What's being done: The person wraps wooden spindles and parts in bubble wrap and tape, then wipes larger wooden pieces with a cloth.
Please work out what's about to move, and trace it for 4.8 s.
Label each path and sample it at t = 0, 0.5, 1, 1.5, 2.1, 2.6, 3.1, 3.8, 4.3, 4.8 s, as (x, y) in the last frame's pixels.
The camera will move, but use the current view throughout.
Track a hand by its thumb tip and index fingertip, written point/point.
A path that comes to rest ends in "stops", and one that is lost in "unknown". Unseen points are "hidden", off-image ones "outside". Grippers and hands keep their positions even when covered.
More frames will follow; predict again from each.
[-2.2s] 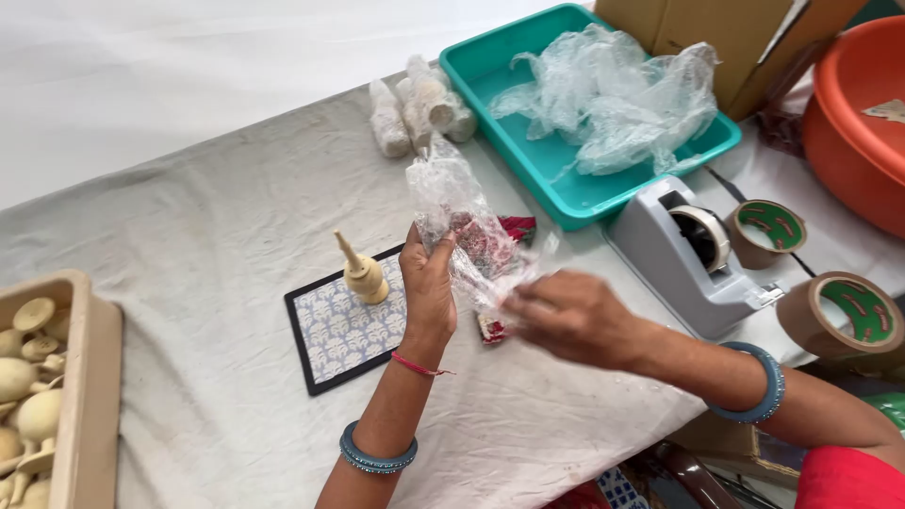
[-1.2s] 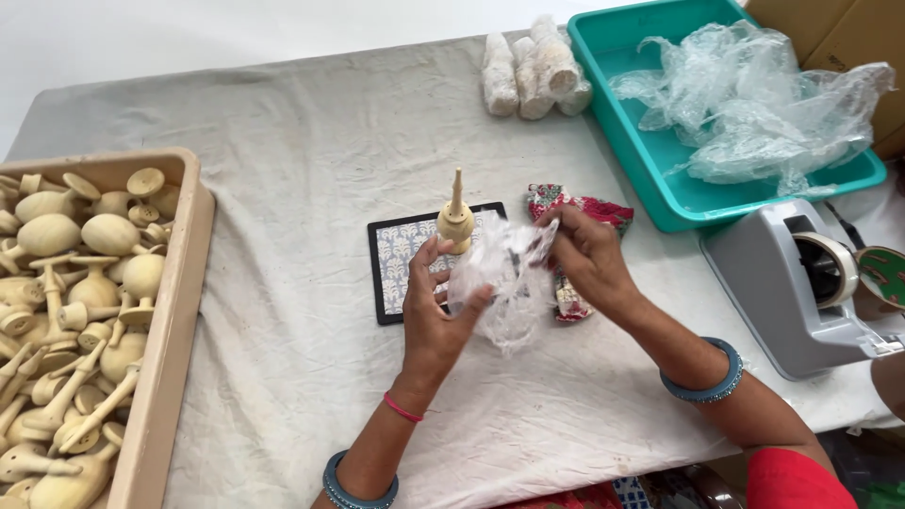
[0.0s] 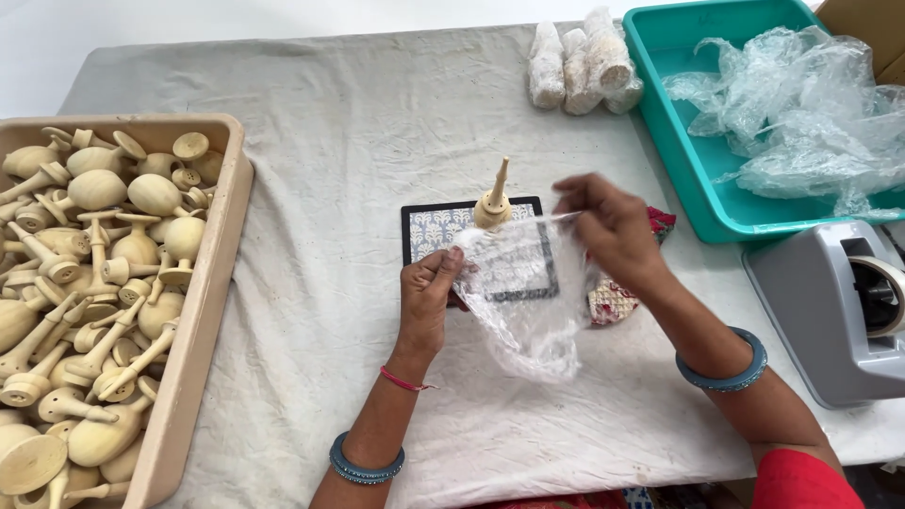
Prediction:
clear bubble wrap sheet: (520, 294) (513, 304) (479, 249) (474, 249) (469, 286) (488, 314) (495, 332) (491, 322) (493, 328) (511, 304)
left hand: (456, 250)/(474, 271) (450, 253)/(460, 276) (458, 262)/(421, 211) (410, 246)/(431, 251) (446, 258)/(428, 276) (425, 251)/(422, 243) (479, 273)/(454, 245) (474, 267)/(473, 266) (472, 266)/(448, 292) (468, 268)/(477, 275)
right hand: (579, 216)/(560, 199) (475, 247)/(468, 210) (463, 183)/(471, 182) (516, 147)/(528, 154) (460, 244)/(458, 227) (549, 245)/(521, 211) (488, 243)/(479, 225) (544, 252)/(526, 213) (518, 256)/(519, 249) (612, 195)/(609, 221)

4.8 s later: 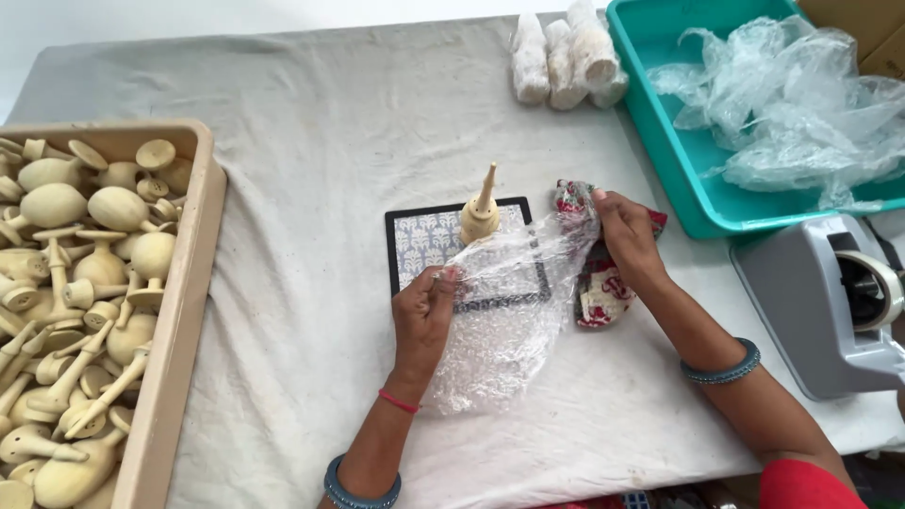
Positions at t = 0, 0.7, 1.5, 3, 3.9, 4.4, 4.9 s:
clear bubble wrap sheet: (498, 308) (499, 315) (481, 268) (453, 287) (428, 260) (436, 259) (442, 261)
turned wooden spindle with pointed tip: (479, 215) (479, 215) (479, 215) (479, 215) (476, 207) (552, 145) (548, 153)
left hand: (452, 274)/(462, 280) (446, 278)/(441, 300) (391, 259)/(396, 252) (419, 258)/(425, 262) (337, 241)/(334, 221) (357, 247)/(361, 241) (383, 264)/(384, 230)
right hand: (595, 194)/(593, 220) (531, 234)/(538, 238) (577, 196)/(577, 208) (521, 275)/(515, 235) (482, 227)/(478, 179) (534, 168)/(550, 134) (548, 199)/(573, 170)

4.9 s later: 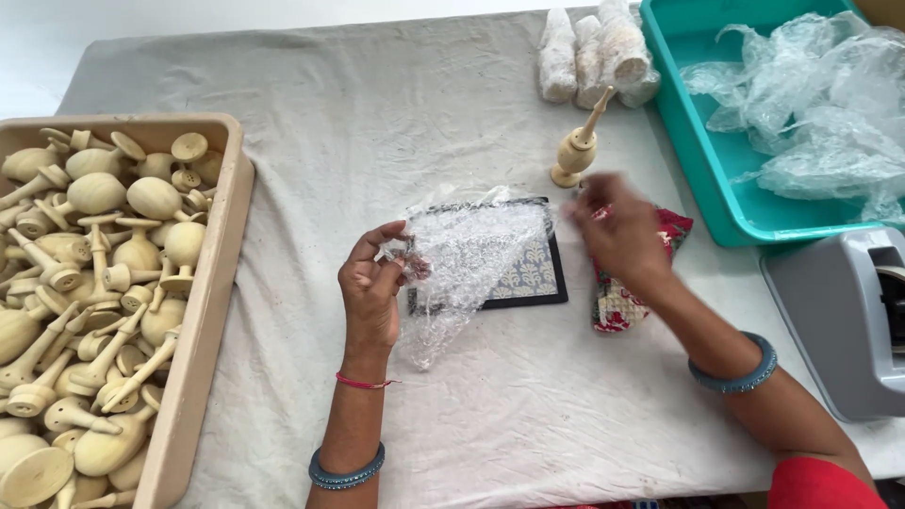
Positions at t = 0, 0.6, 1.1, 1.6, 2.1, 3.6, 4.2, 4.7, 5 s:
clear bubble wrap sheet: (460, 262) (441, 252) (455, 258) (465, 255) (440, 267) (478, 280) (474, 284) stops
turned wooden spindle with pointed tip: (577, 148) (577, 148) (577, 148) (577, 148) (577, 148) (577, 148) (513, 230) (489, 247) (485, 249)
left hand: (400, 263)/(401, 229) (358, 245)/(356, 214) (404, 257)/(382, 225) (403, 265)/(379, 225) (393, 253)/(381, 226) (492, 307)/(471, 236) (495, 316)/(467, 232) (385, 233)/(381, 207) (417, 241)/(385, 213)
right hand: (571, 200)/(598, 171) (484, 241)/(468, 233) (519, 216)/(528, 208) (553, 226)/(557, 231) (471, 305)/(451, 265) (579, 179)/(607, 131) (510, 262)/(513, 227) (497, 277)/(490, 232) (493, 278)/(485, 233)

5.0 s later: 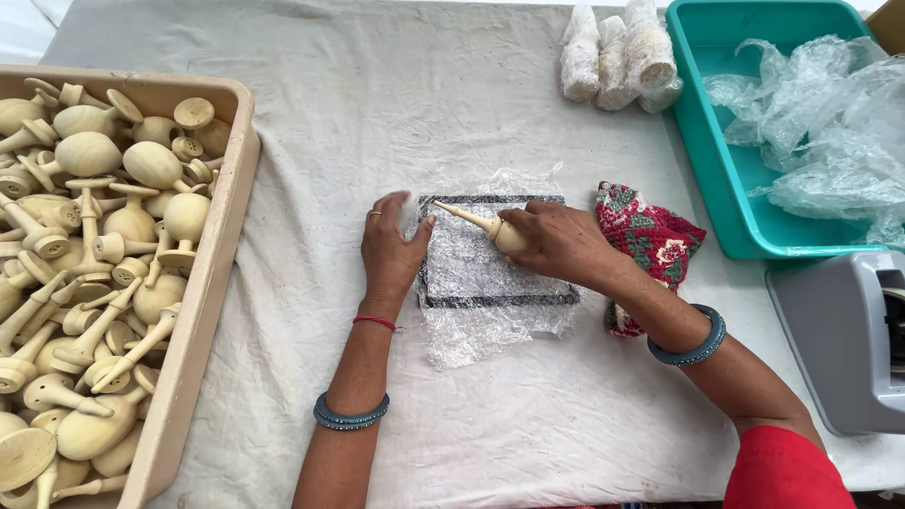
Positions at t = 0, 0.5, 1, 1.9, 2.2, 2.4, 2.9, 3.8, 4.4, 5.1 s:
left hand: (432, 220)/(401, 187) (407, 198)/(416, 201) (440, 211)/(434, 204) (436, 210)/(431, 199) (438, 212)/(429, 201) (437, 210)/(430, 200) (437, 208)/(429, 201) (437, 220)/(423, 219) (457, 222)/(449, 228) (452, 218)/(439, 208)
right hand: (510, 264)/(504, 218) (502, 268)/(495, 218) (496, 272)/(495, 217) (497, 288)/(485, 271) (513, 266)/(516, 258) (512, 219)/(520, 198) (484, 261)/(496, 214) (496, 247)/(504, 208) (495, 246)/(503, 207) (495, 244)/(500, 191)

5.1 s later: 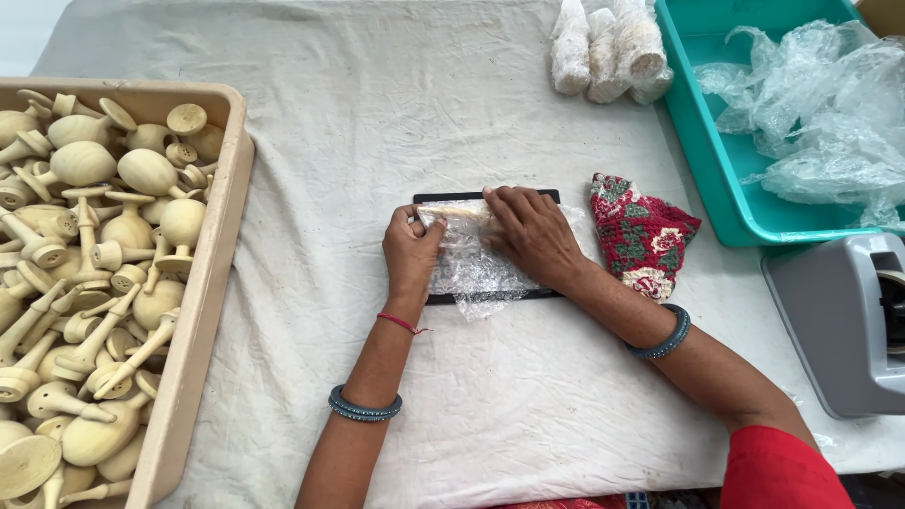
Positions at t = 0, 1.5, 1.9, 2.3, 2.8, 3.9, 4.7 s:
clear bubble wrap sheet: (475, 254) (468, 221) (469, 222) (468, 218) stops
turned wooden spindle with pointed tip: (489, 221) (489, 207) (487, 213) (485, 211) (481, 209) (477, 208) (469, 213)
left hand: (443, 217)/(429, 208) (445, 221)/(448, 215) (451, 222)/(454, 211) (461, 222)/(464, 215) (468, 236)/(461, 235) (483, 230)/(482, 209) (459, 180)/(462, 178)

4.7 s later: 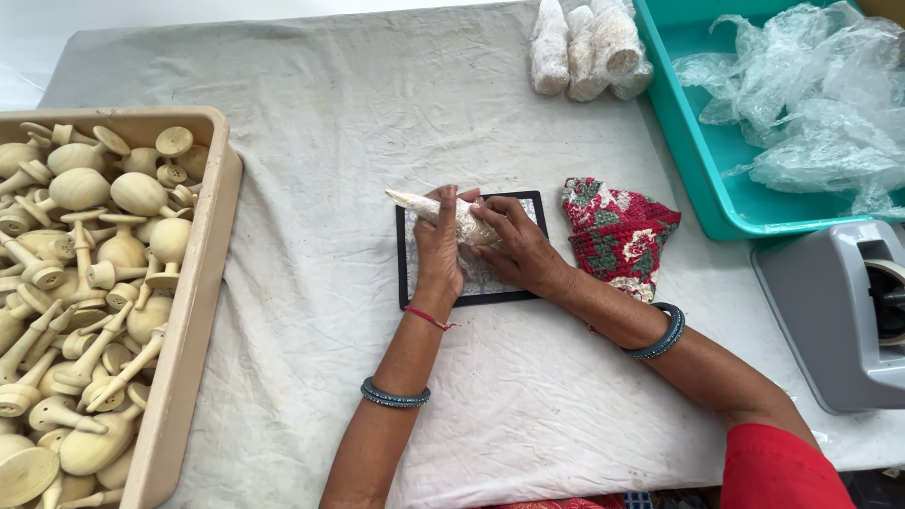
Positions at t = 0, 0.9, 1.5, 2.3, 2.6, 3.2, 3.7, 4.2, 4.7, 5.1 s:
clear bubble wrap sheet: (455, 222) (441, 217) (433, 220) (448, 225) (456, 214) (462, 215) (466, 214) (461, 218) (442, 222) (435, 225)
turned wooden spindle with pointed tip: (460, 222) (441, 213) (435, 217) (451, 225) (456, 210) (461, 210) (464, 210) (460, 216) (442, 220) (435, 223)
left hand: (447, 190)/(453, 188) (412, 185)/(425, 183) (411, 192)/(414, 193) (434, 199)/(445, 205) (447, 199)/(448, 186) (475, 219)/(472, 192) (464, 209)/(467, 183) (486, 224)/(474, 194) (445, 206)/(429, 196) (434, 203)/(418, 196)
right hand: (476, 252)/(474, 205) (496, 222)/(488, 196) (482, 250)/(481, 238) (481, 253)/(480, 239) (483, 239)/(492, 232) (474, 251)/(486, 186) (488, 224)/(490, 224) (486, 240)/(498, 226) (467, 266)/(480, 242) (480, 244)/(483, 240)

